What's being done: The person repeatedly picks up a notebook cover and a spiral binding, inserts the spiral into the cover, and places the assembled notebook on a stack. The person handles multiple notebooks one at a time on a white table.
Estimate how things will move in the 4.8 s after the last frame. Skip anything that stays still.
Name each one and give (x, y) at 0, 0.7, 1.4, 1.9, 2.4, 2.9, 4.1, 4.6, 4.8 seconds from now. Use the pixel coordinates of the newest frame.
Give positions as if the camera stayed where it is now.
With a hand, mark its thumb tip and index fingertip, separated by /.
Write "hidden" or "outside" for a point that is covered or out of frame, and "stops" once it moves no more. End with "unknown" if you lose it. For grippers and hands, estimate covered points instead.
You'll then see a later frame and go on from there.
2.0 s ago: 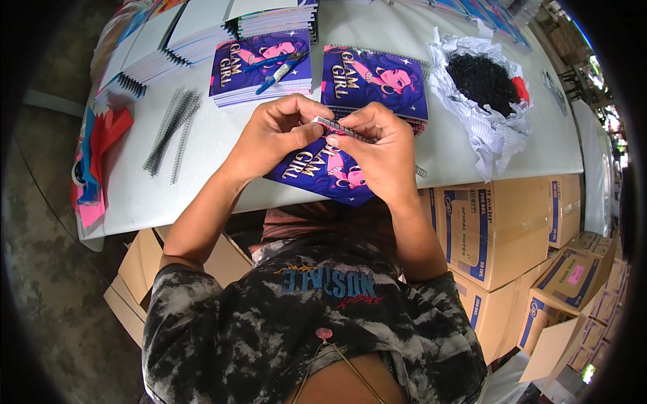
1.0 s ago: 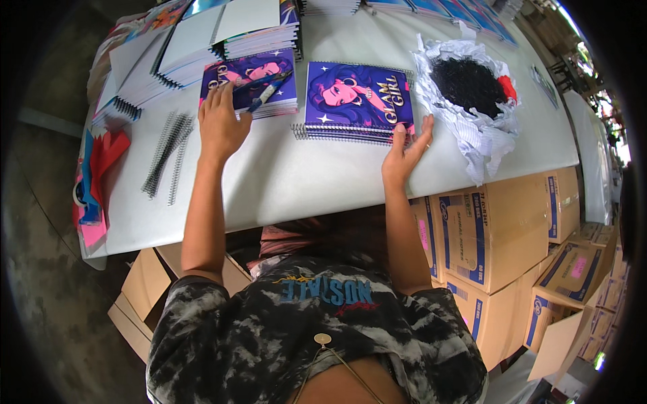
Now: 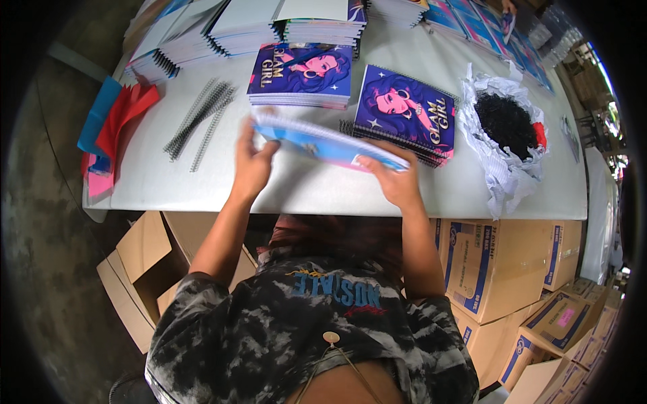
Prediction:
purple Glam Girl notebook with blue-pink back: (326, 144) (332, 141) (334, 144) (334, 151) (329, 159) (311, 174) (314, 175) (308, 150) (297, 140)
black spiral coil: hidden (215, 131) (227, 140) (251, 115) (249, 115) (258, 139) (291, 160) (302, 138) (296, 133)
left hand: (272, 141)/(261, 112) (226, 98)/(234, 95) (260, 98)/(260, 126) (267, 122)/(272, 103) (294, 181)/(282, 124) (262, 157)/(216, 98) (309, 204)/(304, 158) (332, 232)/(346, 183) (347, 224)/(353, 165)
right hand: (366, 157)/(365, 143) (366, 148)/(365, 131) (367, 153)/(365, 136) (369, 159)/(365, 143) (360, 172)/(353, 155) (339, 187)/(335, 170) (332, 188)/(326, 170) (332, 177)/(331, 153) (327, 179)/(329, 153)

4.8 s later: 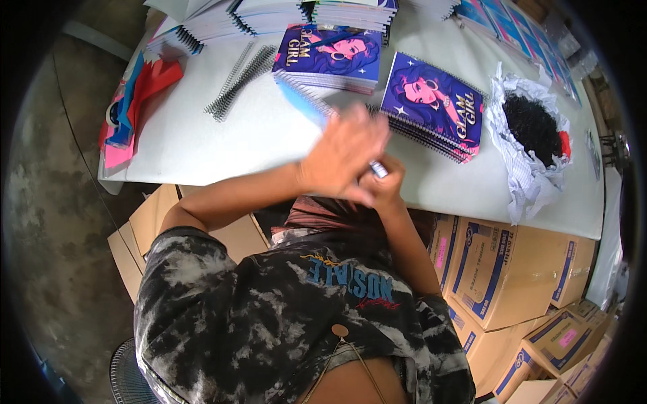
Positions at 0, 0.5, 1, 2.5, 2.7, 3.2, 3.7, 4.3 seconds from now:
purple Glam Girl notebook with blue-pink back: (323, 118) (377, 171) (380, 170) (438, 99) stops
purple Glam Girl notebook with blue-pink back: (328, 53) (328, 53) (328, 53) (328, 53) (328, 53) (334, 42) (369, 122) (366, 131)
black spiral coil: (323, 110) (417, 134) (414, 149) (450, 72) stops
left hand: (366, 211)/(379, 150) (372, 129)/(381, 120) (372, 130)/(382, 123) (394, 84)/(384, 95) (396, 82)/(385, 90) (323, 56)/(321, 50) (304, 109)/(292, 74) (237, 68)/(229, 69)
right hand: (351, 162)/(355, 136) (394, 140)/(402, 114) (383, 145)/(396, 137) (477, 131)/(483, 129) (477, 132)/(479, 133) (478, 145)/(494, 143) (417, 144)/(418, 123) (394, 148)/(394, 125)

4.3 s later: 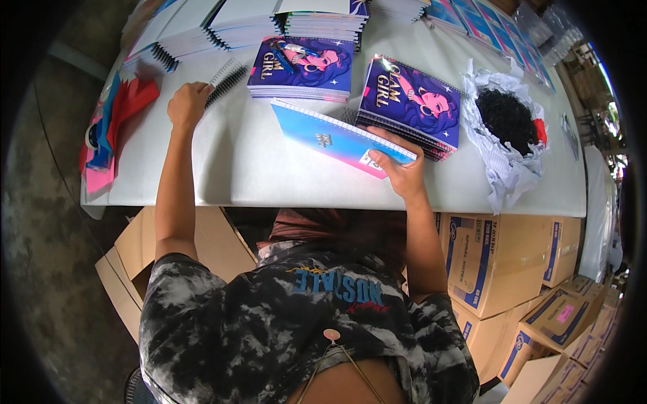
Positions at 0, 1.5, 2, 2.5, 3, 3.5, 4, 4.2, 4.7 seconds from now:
purple Glam Girl notebook with blue-pink back: (342, 139) (344, 138) (326, 154) (318, 160) (314, 158) (310, 135) (293, 122) (330, 132) (352, 175)
black spiral coil: (205, 96) (249, 94) (244, 106) (234, 112) (271, 129) (298, 124) (287, 114) (325, 110) (388, 147)
left hand: (211, 86)/(203, 87) (281, 104)/(284, 69) (299, 171)/(273, 105) (296, 172)/(262, 106) (308, 194)/(311, 137) (329, 213)/(336, 165) (348, 208)/(352, 150) (360, 216)/(343, 137) (351, 133)/(358, 124)
right hand: (371, 153)/(369, 131) (374, 148)/(370, 131) (358, 170)/(351, 153) (344, 174)/(339, 157) (337, 175)/(331, 154) (335, 161)/(331, 140) (328, 165)/(328, 139) (328, 188)/(341, 126) (362, 145)/(372, 136)

